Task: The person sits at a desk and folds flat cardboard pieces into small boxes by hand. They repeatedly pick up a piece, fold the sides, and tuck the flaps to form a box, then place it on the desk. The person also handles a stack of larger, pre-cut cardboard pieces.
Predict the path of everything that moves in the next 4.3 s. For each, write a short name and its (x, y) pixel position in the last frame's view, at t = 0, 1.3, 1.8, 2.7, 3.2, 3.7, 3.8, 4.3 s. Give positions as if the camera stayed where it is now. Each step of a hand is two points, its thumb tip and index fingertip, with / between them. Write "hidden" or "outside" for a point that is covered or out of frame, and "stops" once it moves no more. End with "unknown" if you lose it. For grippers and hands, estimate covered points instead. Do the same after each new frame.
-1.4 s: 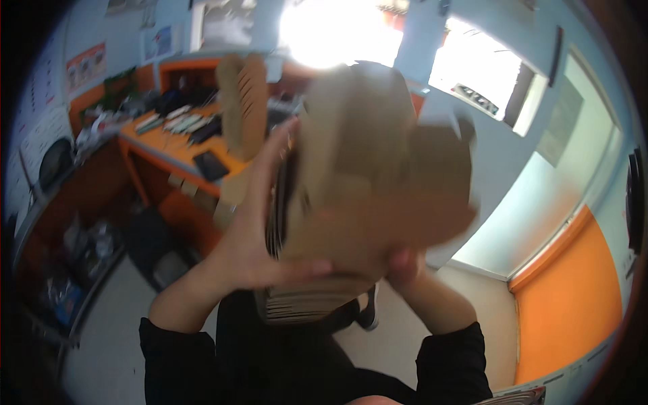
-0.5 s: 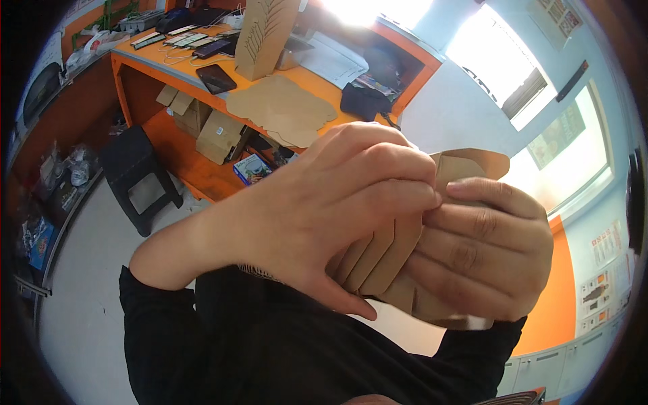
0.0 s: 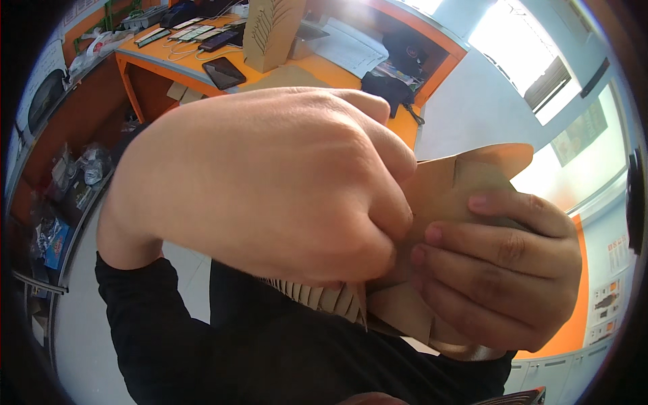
stack of nested brown cardboard boxes: (405, 258) (382, 186) (348, 150) (288, 116) (301, 127) (305, 128) stops
left hand: (317, 261)/(341, 249) (303, 238)/(357, 114) (329, 225)/(259, 38) (274, 178)/(228, 98) (287, 208)/(238, 115) (291, 200)/(243, 113) stops
right hand: (437, 281)/(437, 280) (501, 189)/(465, 167) (416, 60)/(398, 66) (383, 80)/(322, 62) (403, 99)/(337, 75) (358, 108)/(344, 90) (359, 106)/(340, 89) (369, 131)/(338, 101)

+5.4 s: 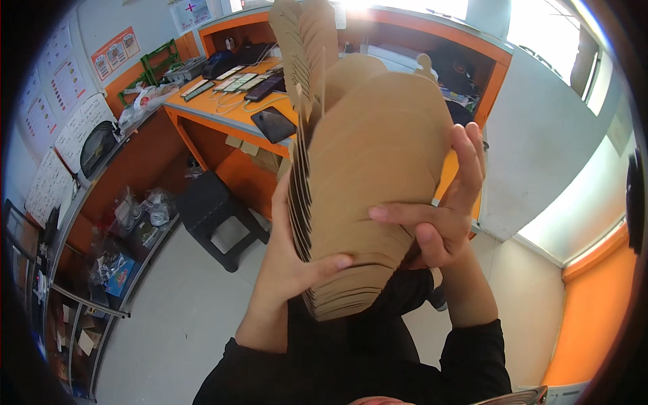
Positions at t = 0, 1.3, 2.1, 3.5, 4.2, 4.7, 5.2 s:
stack of nested brown cardboard boxes: (364, 187) (352, 186) (348, 187) (343, 209) (338, 214) (341, 218) (342, 222)
left hand: (352, 261)/(296, 171) (331, 233)/(287, 166) (335, 262)/(290, 174) (335, 278)/(262, 201) (333, 258)/(273, 190) (331, 288)/(268, 211) (332, 280)/(286, 219)
right hand: (419, 226)/(384, 203) (366, 246)/(379, 195) (362, 230)/(369, 189) (354, 258)/(401, 165) (355, 274)/(382, 200) unknown

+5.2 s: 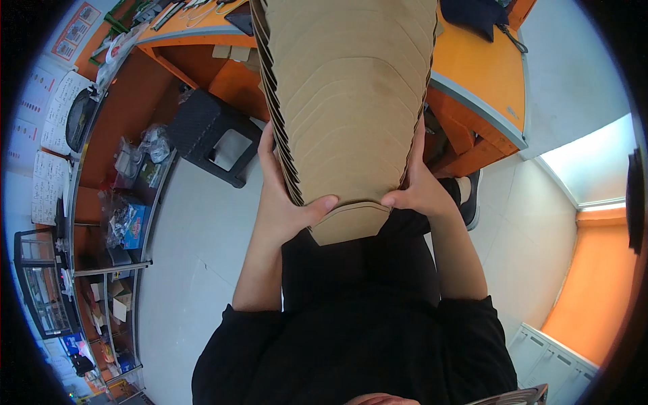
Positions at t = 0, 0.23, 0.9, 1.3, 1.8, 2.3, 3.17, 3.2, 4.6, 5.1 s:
stack of nested brown cardboard boxes: (346, 116) (341, 110) (565, 15) outside (507, 55) stops
flat die-cut brown cardboard piece: hidden hidden (350, 21) (353, 36) (350, 33) (279, 103) (434, 249) (432, 249) (313, 171) (314, 179)
left hand: (340, 198)/(276, 122) (336, 195)/(276, 123) (458, 77)/(443, 12) (387, 110)/(381, 72) (369, 100)/(381, 88) (192, 187)/(183, 164) (379, 253)/(349, 177) (373, 255)/(350, 187) (303, 203)/(302, 167) (292, 202)/(296, 193)
right hand: (373, 202)/(409, 100) (364, 212)/(398, 115) (519, 85)/(581, 78) (510, 61)/(559, 54) (520, 148)/(540, 131) (494, 190)/(502, 164) (473, 215)/(506, 199) (475, 219)/(508, 205) (333, 199)/(331, 167) (347, 195)/(334, 185)

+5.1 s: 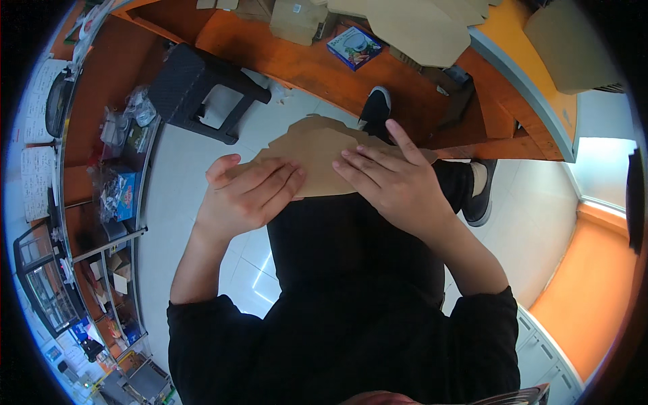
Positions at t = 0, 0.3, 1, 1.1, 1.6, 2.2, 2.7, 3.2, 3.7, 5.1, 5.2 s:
flat die-cut brown cardboard piece: (320, 162) (338, 159) (397, 234) (404, 229) (356, 207) (315, 178) (312, 169) (363, 202) (417, 233) (406, 225) (407, 222)
left hand: (290, 186)/(295, 175) (312, 187)/(288, 169) (363, 206)/(344, 191) (361, 216)/(347, 199) (297, 187)/(307, 175) (280, 207)/(293, 190) (287, 215)/(270, 177) (303, 224)/(297, 205) (370, 211)/(368, 190) (358, 209)/(347, 196) (359, 207)/(349, 194)
right hand: (360, 178)/(344, 165) (385, 174)/(395, 165) (433, 207)/(453, 194) (445, 201)/(464, 178) (389, 239)/(380, 232) (355, 233)/(339, 228) (359, 240)/(332, 229) (349, 286)/(314, 270) (468, 211)/(478, 205) (475, 205)/(464, 201) (480, 203)/(468, 196)

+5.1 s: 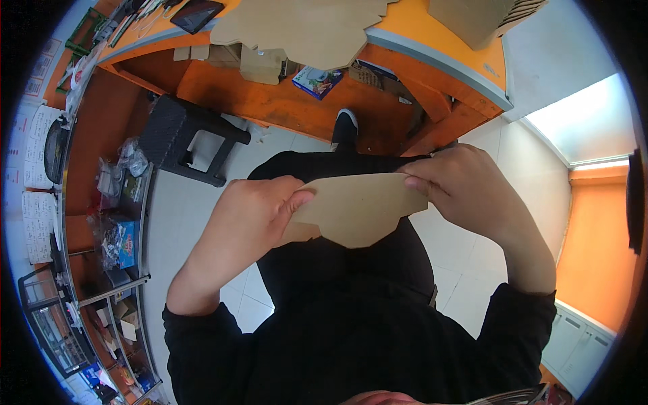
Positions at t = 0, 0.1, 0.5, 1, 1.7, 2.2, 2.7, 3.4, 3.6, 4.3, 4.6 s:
flat die-cut brown cardboard piece: (356, 208) (356, 205) (333, 183) (283, 199) (277, 172) (282, 176) (282, 171) (305, 177) (307, 179) (319, 223) (333, 241)
left hand: (308, 198)/(300, 192) (308, 197)/(301, 190) (281, 177)/(287, 185) (243, 225)/(250, 214) (250, 241)/(265, 211) (270, 205)/(250, 180) (266, 213)/(272, 196) (289, 195)/(284, 192) (305, 201)/(291, 197) (289, 233)/(244, 215) (268, 193)/(268, 213)
right hand: (421, 176)/(411, 177) (425, 173)/(414, 171) (411, 192)/(400, 190) (293, 273)/(279, 224) (318, 219)/(304, 210) (293, 190)/(294, 159) (314, 195)/(301, 186) (330, 188)/(336, 189) (325, 188)/(334, 191) (368, 203)/(381, 188) (360, 169)/(386, 178)

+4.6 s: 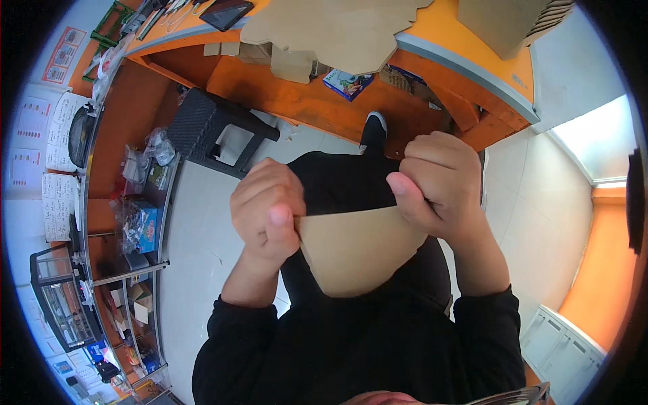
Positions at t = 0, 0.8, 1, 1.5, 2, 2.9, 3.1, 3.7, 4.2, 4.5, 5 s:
flat die-cut brown cardboard piece: (354, 245) (357, 242) (361, 246) (390, 175) (320, 190) (301, 168) (298, 163) (307, 176) (354, 227) (368, 246) (366, 251)
left hand: (294, 194)/(293, 213) (272, 149)/(296, 195) (280, 169)/(295, 205) (312, 225)/(287, 209) (302, 259)/(304, 235) (283, 184)/(266, 159) (290, 206)/(283, 178) (297, 201)/(278, 193) (293, 210)/(295, 168) (284, 158)/(325, 163) (288, 156)/(341, 181)
right hand: (386, 176)/(411, 187) (376, 143)/(385, 174) (376, 161)/(396, 173) (457, 130)/(450, 105) (358, 226)/(341, 221) (313, 179)/(319, 142) (313, 176)/(318, 140) (339, 187)/(350, 174) (390, 161)/(402, 164) (435, 140)/(409, 153) (423, 125)/(403, 129)

